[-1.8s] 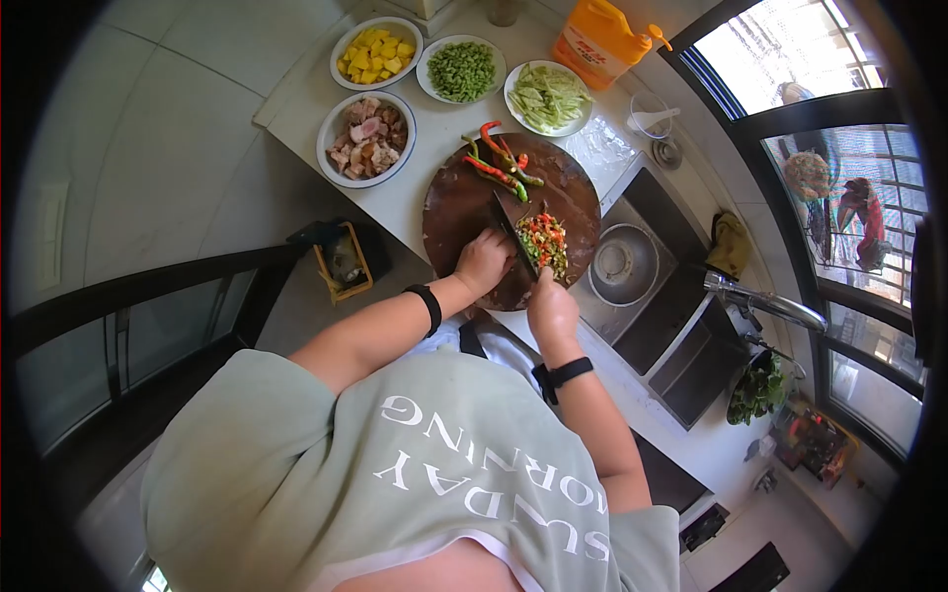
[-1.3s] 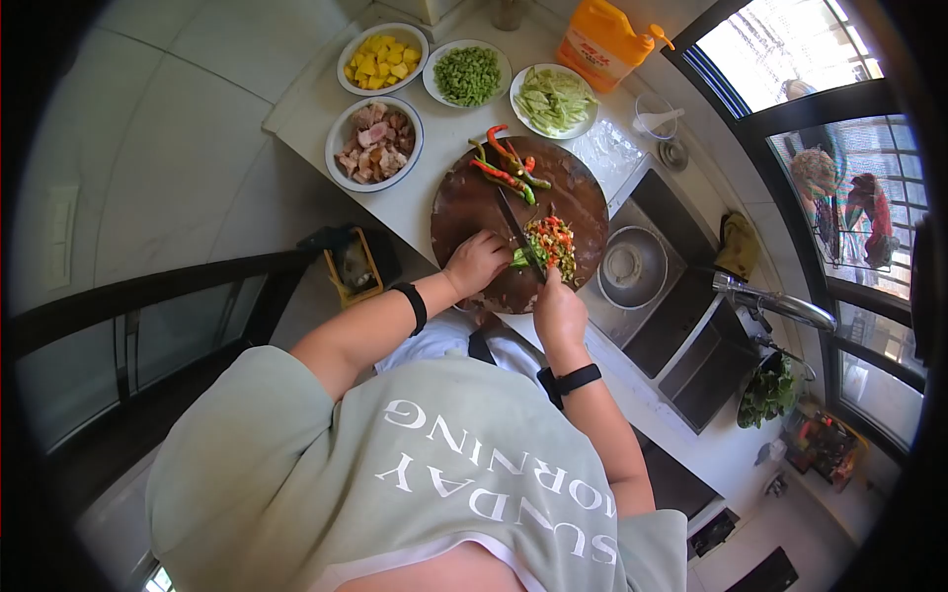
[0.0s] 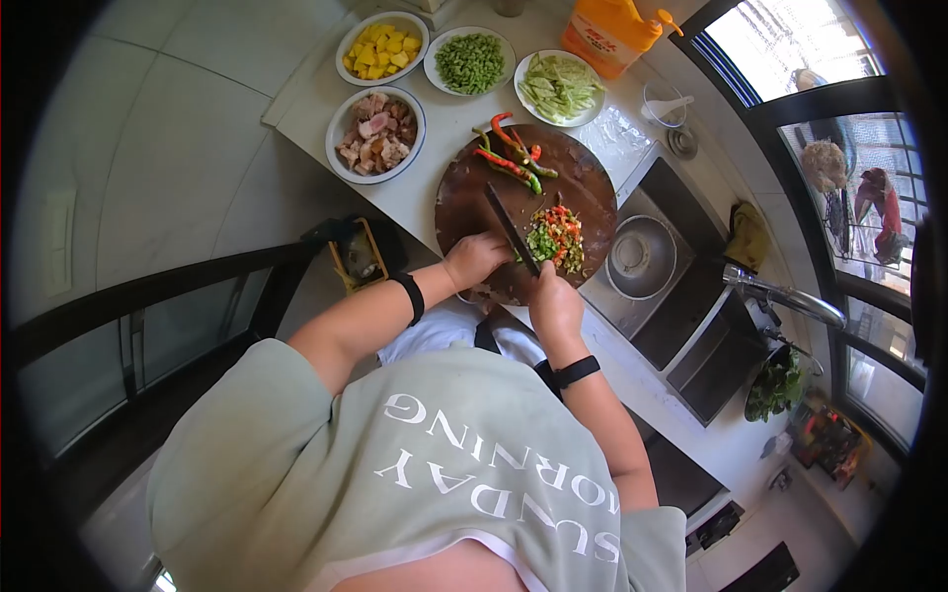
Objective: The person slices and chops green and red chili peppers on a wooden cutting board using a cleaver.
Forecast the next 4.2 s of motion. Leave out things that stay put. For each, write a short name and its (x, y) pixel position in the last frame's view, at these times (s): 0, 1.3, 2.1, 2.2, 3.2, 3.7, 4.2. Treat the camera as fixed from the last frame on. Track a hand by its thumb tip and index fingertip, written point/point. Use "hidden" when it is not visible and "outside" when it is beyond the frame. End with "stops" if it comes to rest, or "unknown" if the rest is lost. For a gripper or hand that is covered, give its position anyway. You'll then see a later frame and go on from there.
dark steel cleaver: (512, 231) (545, 263) (554, 246) (553, 243) (589, 238) (502, 241) (510, 239)
short red chili pepper: (499, 160) (499, 160) (495, 157) (496, 159) (516, 172) (481, 165) (490, 241)
left hand: (506, 262)/(508, 258) (524, 190)/(530, 203) (521, 185)/(536, 168) (512, 186)/(527, 168) (506, 174)/(513, 163) (484, 173)/(482, 163) (485, 244)/(493, 238)
right hand: (535, 280)/(544, 278) (579, 284)/(589, 284) (581, 277)/(590, 277) (582, 274)/(592, 273) (579, 289)/(584, 277) (528, 292)/(530, 281) (544, 289)/(542, 274)

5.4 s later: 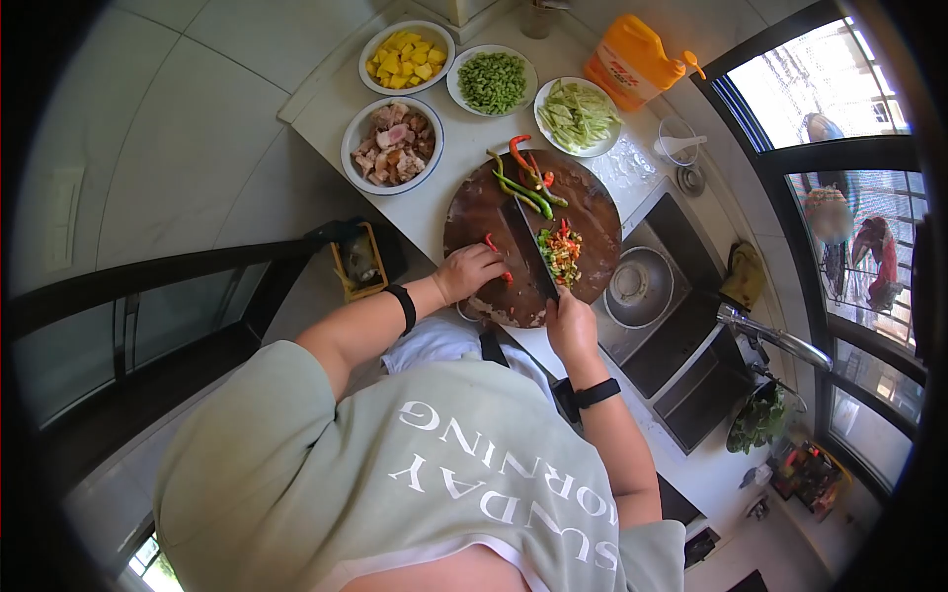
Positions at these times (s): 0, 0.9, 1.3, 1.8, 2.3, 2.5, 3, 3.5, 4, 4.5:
dark steel cleaver: (529, 250) (498, 243) (562, 252) (542, 281) (516, 271) (514, 272) (529, 253) (498, 250) (558, 244) (569, 276)
short red chili pepper: (498, 258) (516, 261) (525, 263) stops
olive-green chili pepper: (518, 195) (518, 195) (519, 200) (517, 225) (492, 250) (481, 242) (492, 247) (477, 253) (504, 247) (511, 267)
left hand: (494, 274)/(503, 268) (493, 275)/(502, 271) (513, 215)/(515, 214) (504, 223)/(508, 215) (486, 270)/(494, 264) (486, 268)/(493, 262) (476, 221)/(488, 208) (465, 254)/(458, 251) (487, 211)/(478, 201) (501, 263)/(505, 256)
right hand: (552, 304)/(556, 294) (519, 291)/(526, 285) (570, 310)/(573, 304) (549, 333)/(553, 332) (539, 323)/(544, 315) (543, 320)/(543, 316) (541, 309)/(544, 300) (515, 305)/(518, 297) (559, 301)/(562, 288) (572, 333)/(573, 326)

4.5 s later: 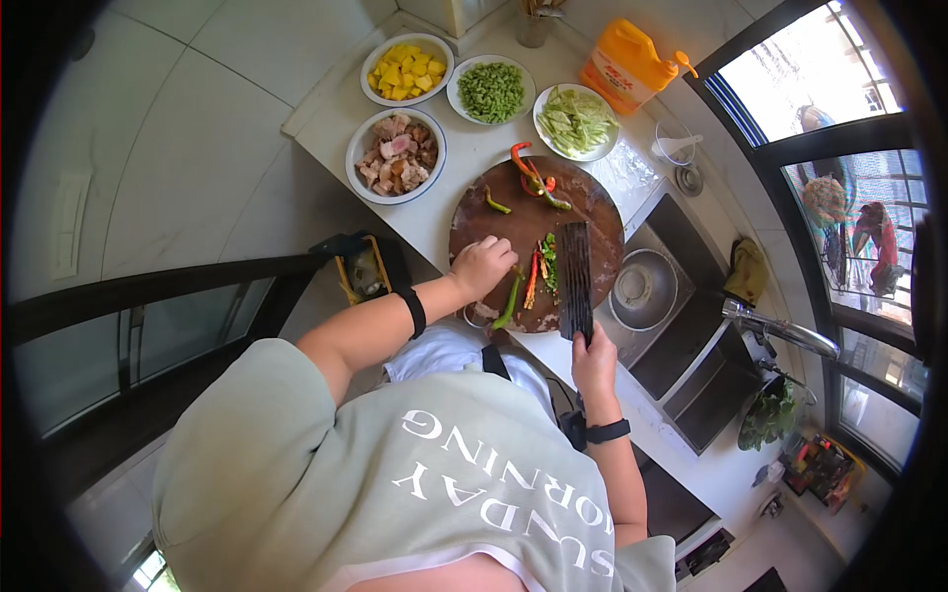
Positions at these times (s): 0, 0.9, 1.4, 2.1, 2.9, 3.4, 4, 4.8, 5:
dark steel cleaver: (575, 278) (611, 287) (587, 287) (529, 283) (523, 265) (614, 284) (622, 307) (611, 308) (589, 300)
short red chili pepper: (532, 278) (532, 278) (532, 278) (532, 278) (532, 278) (545, 304) (549, 281) (550, 278) (543, 274)
olive-green chili pepper: (517, 271) hidden hidden (511, 270) (511, 270) (522, 272) (519, 291) (538, 279) (534, 282)
long bright green chili pepper: (511, 300) (521, 232) (513, 190) stops
left hand: (506, 269)/(510, 261) (527, 229)/(510, 234) (510, 286)/(532, 280) (503, 280)/(511, 274) (503, 278)/(509, 273) (533, 293)/(535, 295) (521, 265)/(525, 261) (525, 284)/(538, 260) (519, 285)/(519, 260)
right hand: (579, 334)/(580, 328) (604, 343)/(604, 338) (591, 341)/(592, 334) (551, 334)/(556, 320) (542, 314)/(547, 308) (610, 339)/(613, 333) (615, 359)/(616, 355) (606, 363)/(608, 354) (594, 355)/(595, 350)

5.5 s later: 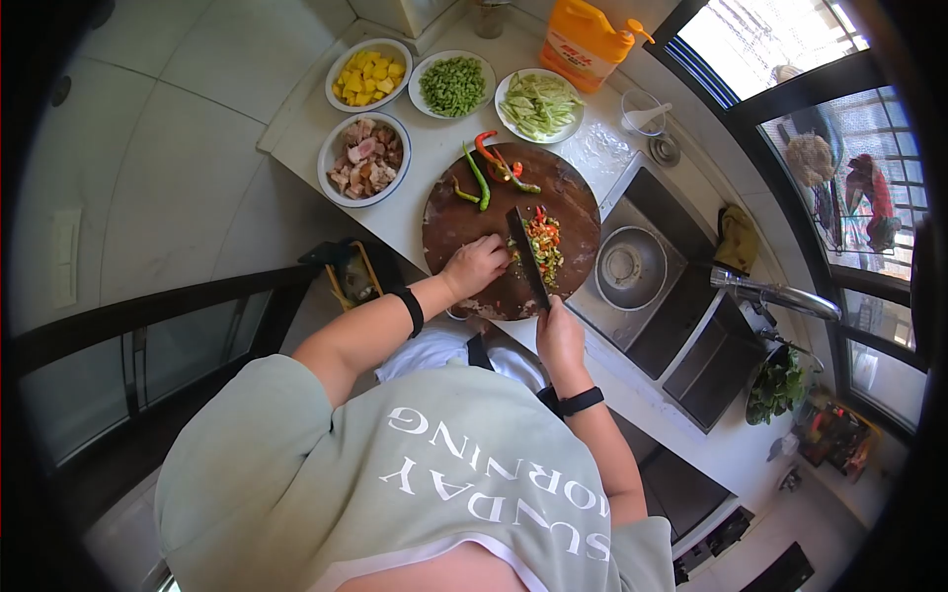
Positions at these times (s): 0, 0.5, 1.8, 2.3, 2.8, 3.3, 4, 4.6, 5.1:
short red chili pepper: hidden hidden (488, 259) (506, 259) (508, 249) hidden hidden hidden hidden
left hand: (503, 269)/(501, 262) (502, 267)/(501, 260) (471, 251)/(478, 237) (497, 251)/(492, 235) (499, 259)/(499, 251) (512, 262)/(511, 257) (505, 268)/(503, 260) stops

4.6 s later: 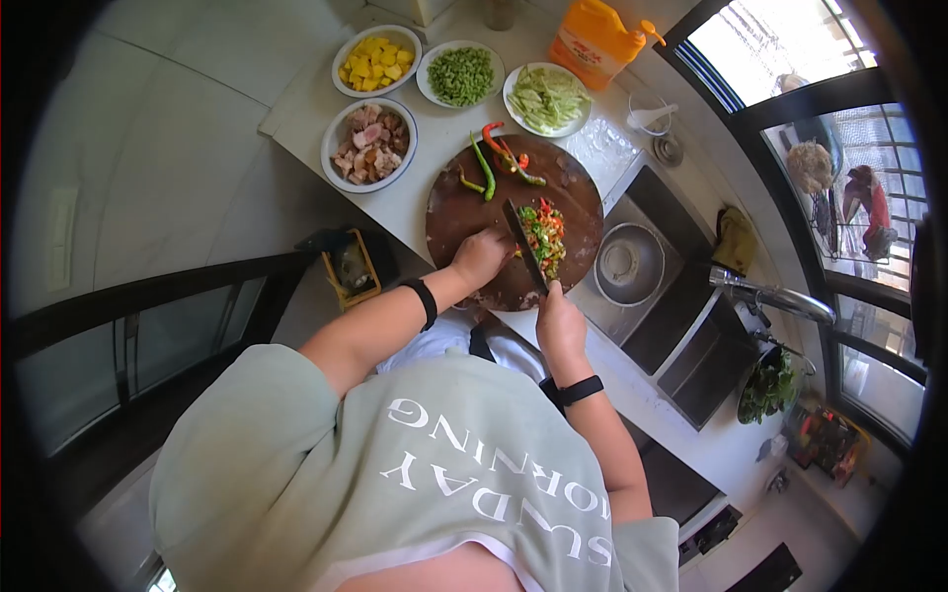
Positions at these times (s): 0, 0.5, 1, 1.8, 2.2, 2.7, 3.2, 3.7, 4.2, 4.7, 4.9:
dark steel cleaver: (526, 247) (520, 248) (517, 249) (513, 259) (549, 264) (547, 252) (555, 241) (577, 225) (569, 221) (588, 225) (603, 224)
long bright green chili pepper: (486, 170) (486, 170) (486, 170) (486, 170) (486, 170) (486, 170) (486, 170) (486, 170) (494, 183) (498, 208) (498, 208)
left hand: (508, 253)/(506, 252) (510, 257)/(508, 254) (492, 262)/(494, 259) (471, 206)/(472, 202) (530, 204)/(535, 214) (532, 184)/(525, 186) (532, 166)/(525, 170) (460, 138)/(460, 138) (480, 182)/(490, 171) (510, 190)/(512, 177) (525, 175)/(533, 167)
right hand: (542, 302)/(551, 296) (535, 297)/(544, 293) (531, 297)/(542, 293) (533, 306)/(541, 300) (590, 284)/(593, 283) (582, 272)/(587, 271) (586, 261)/(594, 257) (605, 270)/(612, 268) (585, 269)/(590, 273) (596, 279)/(597, 278) (604, 280)/(605, 277)

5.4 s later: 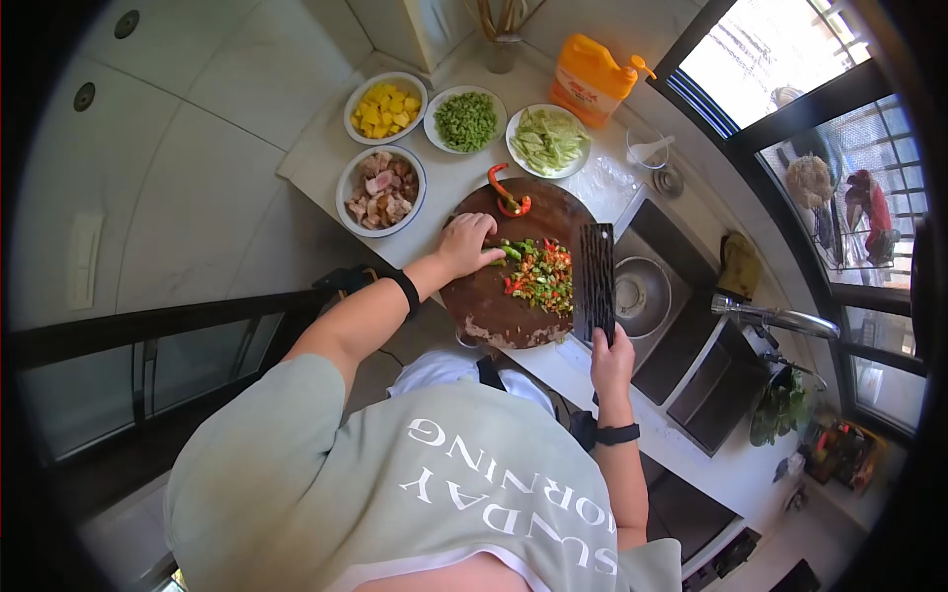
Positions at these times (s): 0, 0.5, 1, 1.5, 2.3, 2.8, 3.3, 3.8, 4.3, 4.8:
dark steel cleaver: (594, 280) (570, 276) (533, 273) (511, 270) (511, 257) (507, 268) (509, 262) (505, 259) (506, 269) (506, 260)
left hand: (496, 253)/(492, 235) (507, 283)/(507, 276) (501, 290)/(497, 283) (504, 280)/(503, 277) (509, 291)/(505, 284) (506, 288)/(505, 285) (511, 284)/(510, 281) (511, 287)/(509, 286) (503, 294)/(502, 292) (509, 287)/(508, 287)
right hand: (599, 331)/(600, 329) (581, 325)/(585, 322) (552, 326)/(555, 314) (540, 322)/(543, 305) (534, 305)/(538, 295) (535, 314)/(539, 306) (536, 311)/(539, 298) (532, 308)/(536, 300) (531, 316)/(536, 310) (534, 313)/(543, 306)

